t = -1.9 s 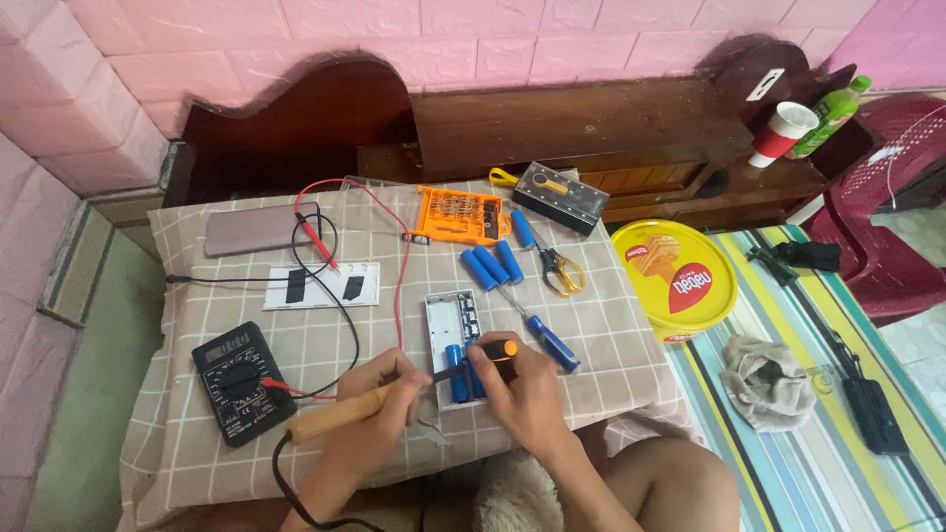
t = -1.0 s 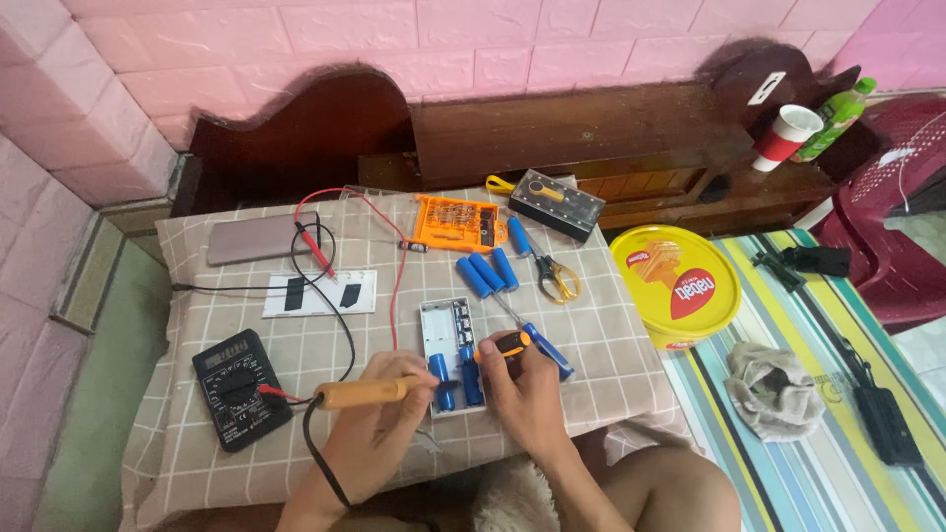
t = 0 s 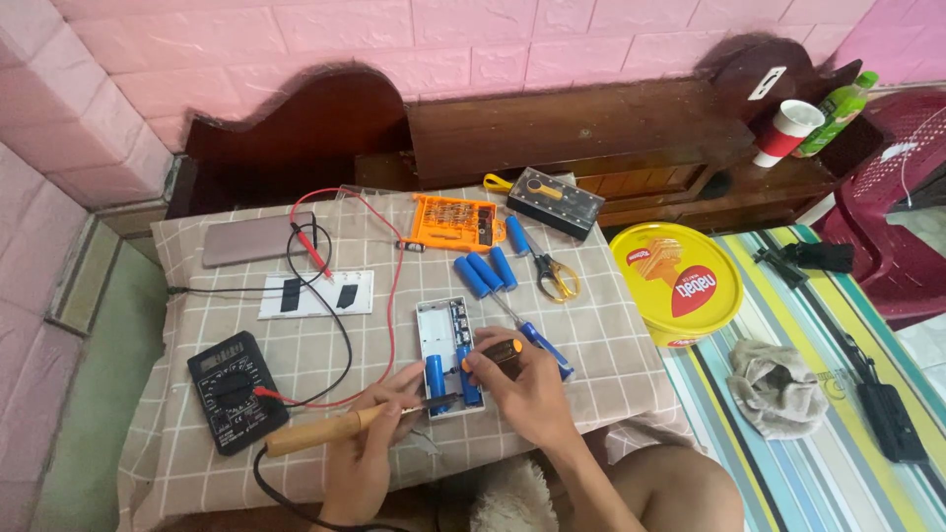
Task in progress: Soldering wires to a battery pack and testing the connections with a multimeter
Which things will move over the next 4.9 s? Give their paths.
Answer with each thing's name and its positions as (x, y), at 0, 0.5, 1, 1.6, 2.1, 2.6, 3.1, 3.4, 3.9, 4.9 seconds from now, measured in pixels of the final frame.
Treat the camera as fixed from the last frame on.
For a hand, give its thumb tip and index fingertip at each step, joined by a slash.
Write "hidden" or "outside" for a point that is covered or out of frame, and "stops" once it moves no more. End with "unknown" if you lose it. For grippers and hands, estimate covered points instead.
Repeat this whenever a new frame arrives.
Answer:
wooden-handled soldering iron: (359, 421) (352, 423) (354, 425) (354, 423) (350, 425) (352, 426) (342, 434) (337, 438) (339, 430) (352, 411)
orange and black screwdriver: (498, 352) (503, 350) (518, 351) (503, 349) (519, 347) (503, 363) (496, 367) (495, 365) (494, 359) (500, 354)
blue cylindrical battery: (435, 381) (435, 381) (437, 375) (422, 374) (414, 365) stops
blue cylindrical battery: (469, 378) (469, 378) (469, 378) (469, 378) (464, 375) (449, 380) (445, 382) (458, 379) stops
left hand: (395, 404)/(418, 409) (387, 407)/(414, 410) (388, 410)/(416, 414) (385, 405)/(412, 413) (385, 407)/(412, 412) (384, 400)/(413, 403) (358, 406)/(387, 395) (357, 410)/(383, 400) (364, 399)/(388, 400) (369, 383)/(396, 388)
right hand: (470, 363)/(470, 364) (477, 359)/(475, 351) (496, 357)/(494, 353) (482, 357)/(479, 348) (496, 349)/(490, 343) (478, 370)/(482, 364) (469, 375)/(471, 366) (466, 376)/(470, 366) (470, 371)/(473, 362) (476, 361)/(477, 345)

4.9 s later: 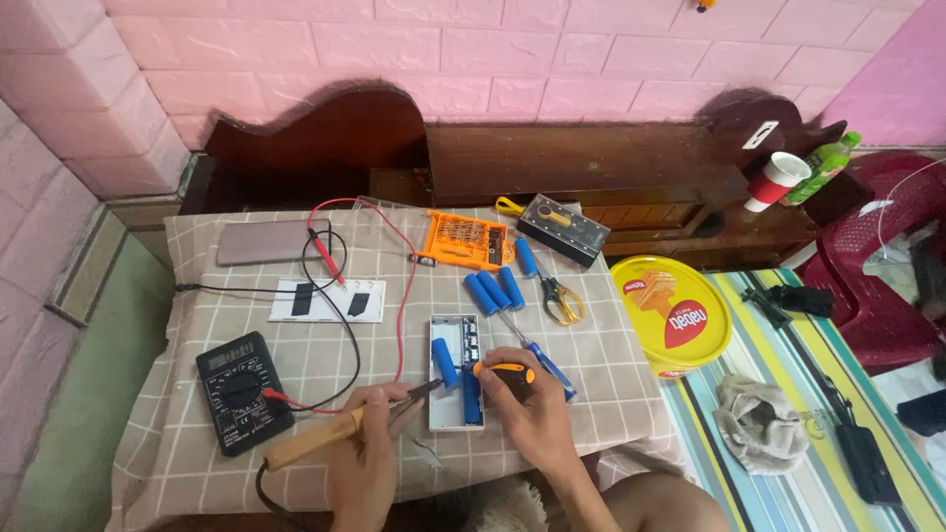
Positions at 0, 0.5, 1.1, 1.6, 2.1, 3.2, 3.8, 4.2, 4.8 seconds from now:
wooden-handled soldering iron: (355, 421) (355, 414) (359, 413) (362, 414) (366, 414) (385, 429) (391, 433) (391, 434) (382, 429)
orange and black screwdriver: (506, 372) (512, 376) (532, 352) (547, 333) (534, 346) (532, 384) (536, 402) (529, 402) (515, 396)
blue cylindrical battery: (445, 364) (445, 364) (472, 339) (519, 318) (502, 325) stops
left hand: (374, 394)/(399, 401) (372, 389)/(402, 397) (382, 391)/(410, 391) (382, 394)/(410, 395) (388, 390)/(412, 398) (417, 407)/(433, 410) (424, 411)/(437, 414) (425, 412)/(439, 413) (411, 408)/(426, 411)
right hand: (482, 378)/(483, 362) (482, 374)/(478, 358) (465, 370)/(470, 358) (522, 341)/(533, 341) (510, 356)/(518, 347) (508, 385)/(501, 376) (516, 405)/(509, 402) (507, 403)/(502, 393) (479, 411)/(494, 377)

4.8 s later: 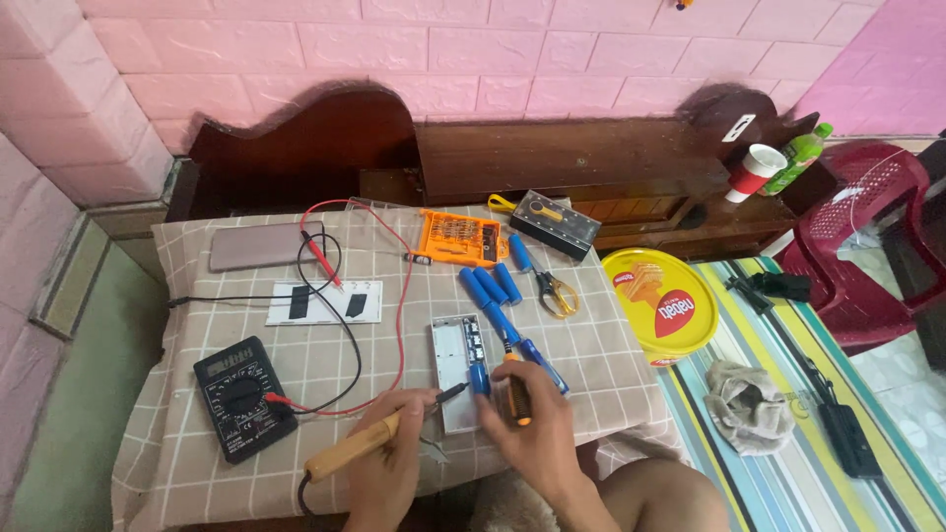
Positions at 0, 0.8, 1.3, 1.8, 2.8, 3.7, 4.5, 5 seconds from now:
wooden-handled soldering iron: (387, 429) (366, 440) (366, 437) (355, 436) (384, 446) (404, 453) (381, 446) (376, 437)
orange and black screwdriver: (517, 390) (490, 387) (561, 313) (512, 393) (514, 369) (491, 380) (491, 368) (489, 363)
blue cylindrical battery: (480, 381) (465, 386) (522, 314) (528, 319) stops
small circuit board with USB ports: (473, 340) (473, 340) (473, 340) (470, 344) (436, 378) (432, 369) stops
left hand: (415, 406)/(430, 409) (395, 416)/(412, 406) (393, 410)/(412, 406) (379, 408)/(402, 408) (423, 422)/(426, 410) (432, 430)/(433, 413) (413, 426)/(425, 407) (408, 421)/(419, 408)
right hand: (482, 406)/(495, 372) (464, 394)/(477, 372) (535, 315)/(548, 298) (498, 405)/(498, 371) (497, 376)/(488, 358) (474, 389)/(467, 368) (469, 375)/(468, 355) (469, 371)/(468, 352)

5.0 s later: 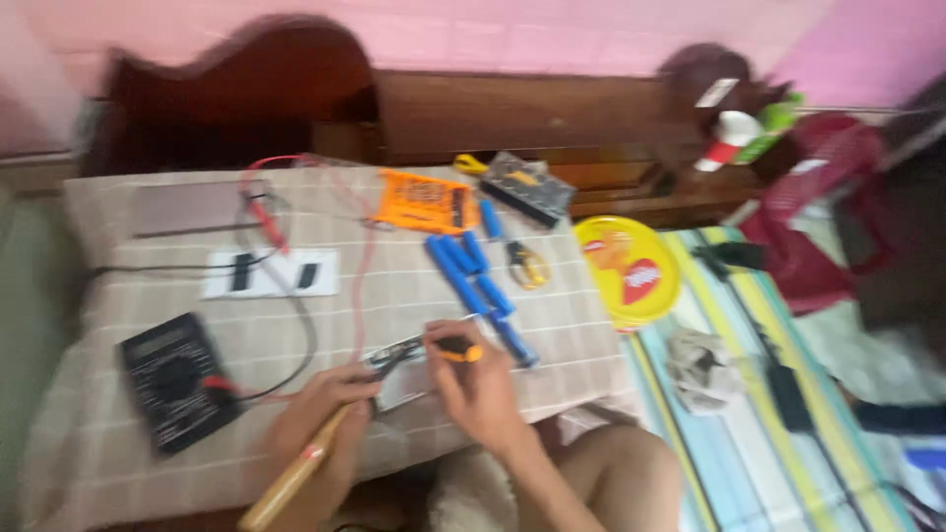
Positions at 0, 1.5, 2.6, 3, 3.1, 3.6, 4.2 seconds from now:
wooden-handled soldering iron: (328, 433) (320, 440) (310, 443) (305, 448) (307, 453) (304, 460) (301, 459)
orange and black screwdriver: (455, 349) (461, 327) (447, 361) (454, 347) (453, 332) (446, 352) (433, 356)
left hand: (365, 414)/(378, 399) (358, 415)/(377, 403) (350, 418)/(363, 411) (348, 424)/(365, 422) (348, 426)/(367, 425) (345, 422)/(362, 416) (340, 424)/(359, 415)
right hand: (433, 358)/(432, 337) (435, 336)/(431, 337) (420, 366)/(415, 353) (424, 350)/(421, 349) (425, 339)/(420, 350) (418, 360)/(416, 349) (403, 362)/(400, 352)

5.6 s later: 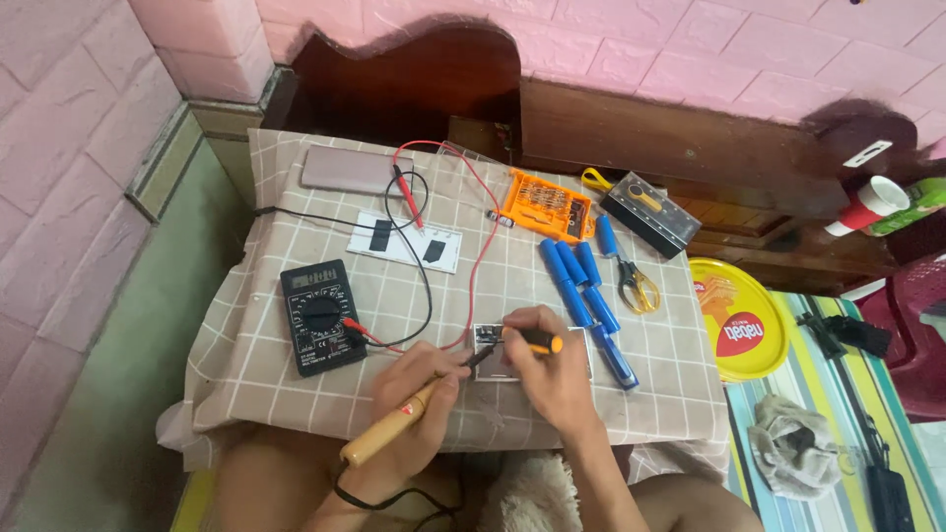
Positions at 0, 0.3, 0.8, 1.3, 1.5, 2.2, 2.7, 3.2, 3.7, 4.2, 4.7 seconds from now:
orange and black screwdriver: (537, 340) (532, 335) (541, 333) (558, 331) (553, 333) (573, 335) (564, 335) (568, 346) (572, 335) (578, 345) (593, 357)
right hand: (506, 337)/(505, 330) (504, 333)/(508, 329) (513, 329)/(511, 335) (530, 330)/(523, 333) (522, 329)/(520, 330) (540, 330)/(535, 334) (537, 330)/(532, 333) (540, 345)/(541, 339) (541, 337)/(535, 340) (549, 344)/(549, 329) (565, 362)/(567, 352)

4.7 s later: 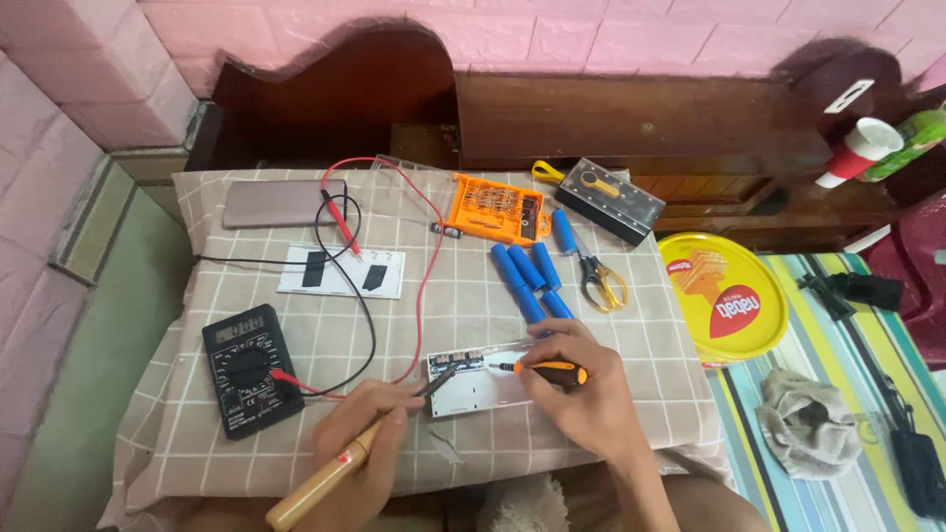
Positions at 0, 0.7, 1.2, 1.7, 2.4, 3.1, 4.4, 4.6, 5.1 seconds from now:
wooden-handled soldering iron: (359, 448) (358, 448) (355, 445) (350, 448) (350, 440) (353, 443) (360, 443) (361, 446) (345, 472)
orange and black screwdriver: (551, 371) (537, 361) (516, 367) (507, 370) (496, 372) (501, 374) (486, 363) (499, 353) (540, 377)
small circuit board with USB ports: (457, 362) (457, 362) (457, 362) (457, 362) (447, 354) (449, 355) (447, 353) (457, 352) (471, 380)
left hand: (404, 419)/(419, 411) (401, 416)/(417, 411) (398, 412)/(418, 404) (395, 414)/(417, 406) (388, 413)/(415, 414) (388, 416)/(415, 418) (398, 416)/(420, 415) (398, 418)/(421, 419) (384, 441)/(405, 439)
right hand: (522, 380)/(522, 369) (516, 373)/(511, 362) (499, 383)/(498, 360) (495, 380)/(491, 361) (477, 381)/(480, 363) (481, 381)/(481, 358) (464, 360)/(471, 365) (478, 351)/(482, 362) (503, 382)/(497, 386)

